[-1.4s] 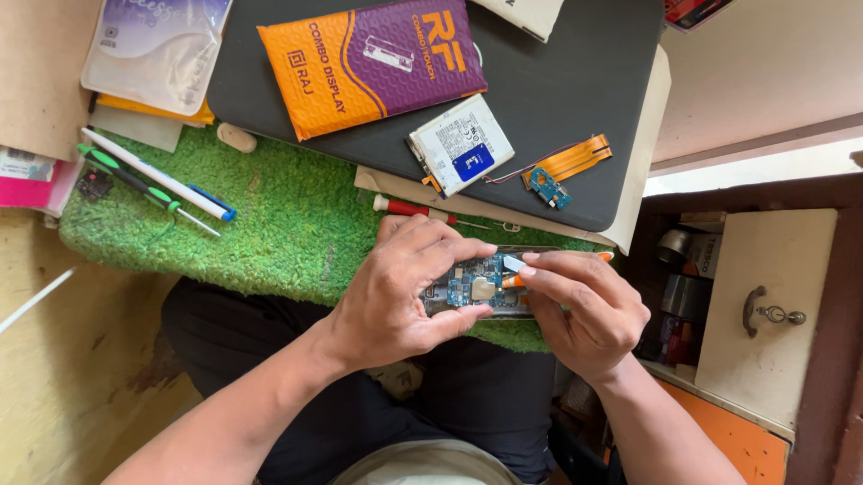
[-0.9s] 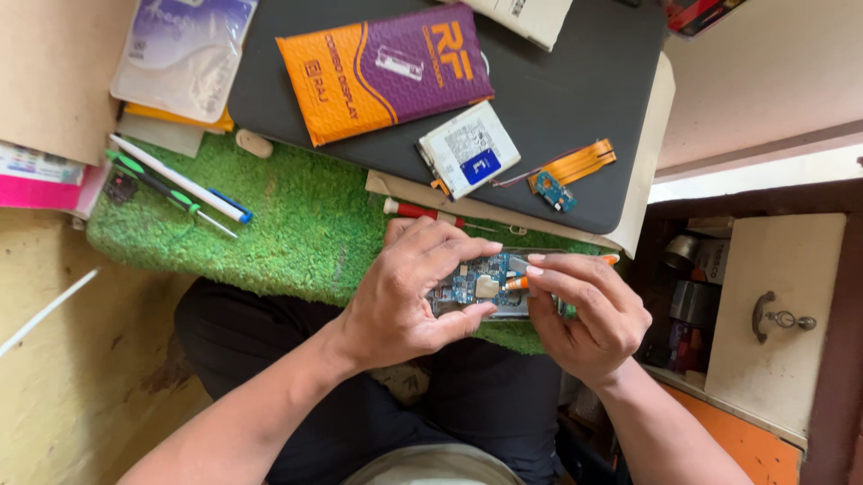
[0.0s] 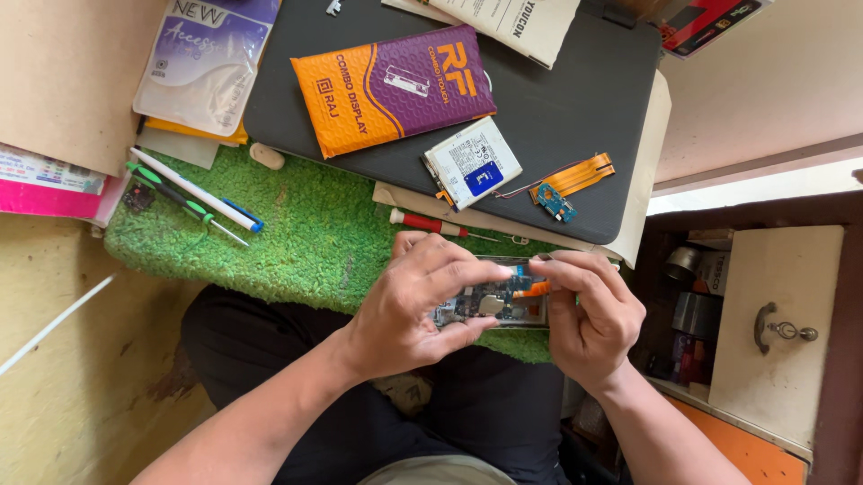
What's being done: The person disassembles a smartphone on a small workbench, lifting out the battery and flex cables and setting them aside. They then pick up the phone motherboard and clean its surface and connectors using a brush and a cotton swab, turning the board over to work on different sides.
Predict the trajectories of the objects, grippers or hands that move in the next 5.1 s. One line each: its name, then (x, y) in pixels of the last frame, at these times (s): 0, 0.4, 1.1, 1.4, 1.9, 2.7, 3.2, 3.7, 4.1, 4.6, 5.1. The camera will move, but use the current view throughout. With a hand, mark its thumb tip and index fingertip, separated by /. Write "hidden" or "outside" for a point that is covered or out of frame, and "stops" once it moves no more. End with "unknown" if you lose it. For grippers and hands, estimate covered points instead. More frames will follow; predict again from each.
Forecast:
blue phone motherboard: (487, 302) (502, 309) (502, 299) (503, 301) (497, 297) (487, 297) (482, 290) (471, 263) (473, 270) stops
left hand: (491, 330)/(504, 275) (490, 326)/(512, 290) (489, 325)/(509, 277) (490, 329)/(508, 277) (486, 337)/(489, 263) (482, 343)/(487, 255) (478, 335)/(482, 237) (462, 303)/(479, 213) (470, 312)/(483, 219) (473, 317)/(484, 224) (475, 320)/(484, 227)
right hand: (556, 274)/(541, 263) (534, 295)/(533, 284) (541, 284)/(541, 283) (541, 283)/(541, 282) (532, 321)/(544, 257) (507, 358)/(532, 274) (490, 363)/(525, 282) (523, 288)/(529, 278) (519, 293)/(518, 286) (531, 285)/(534, 277) (530, 287)/(539, 283)

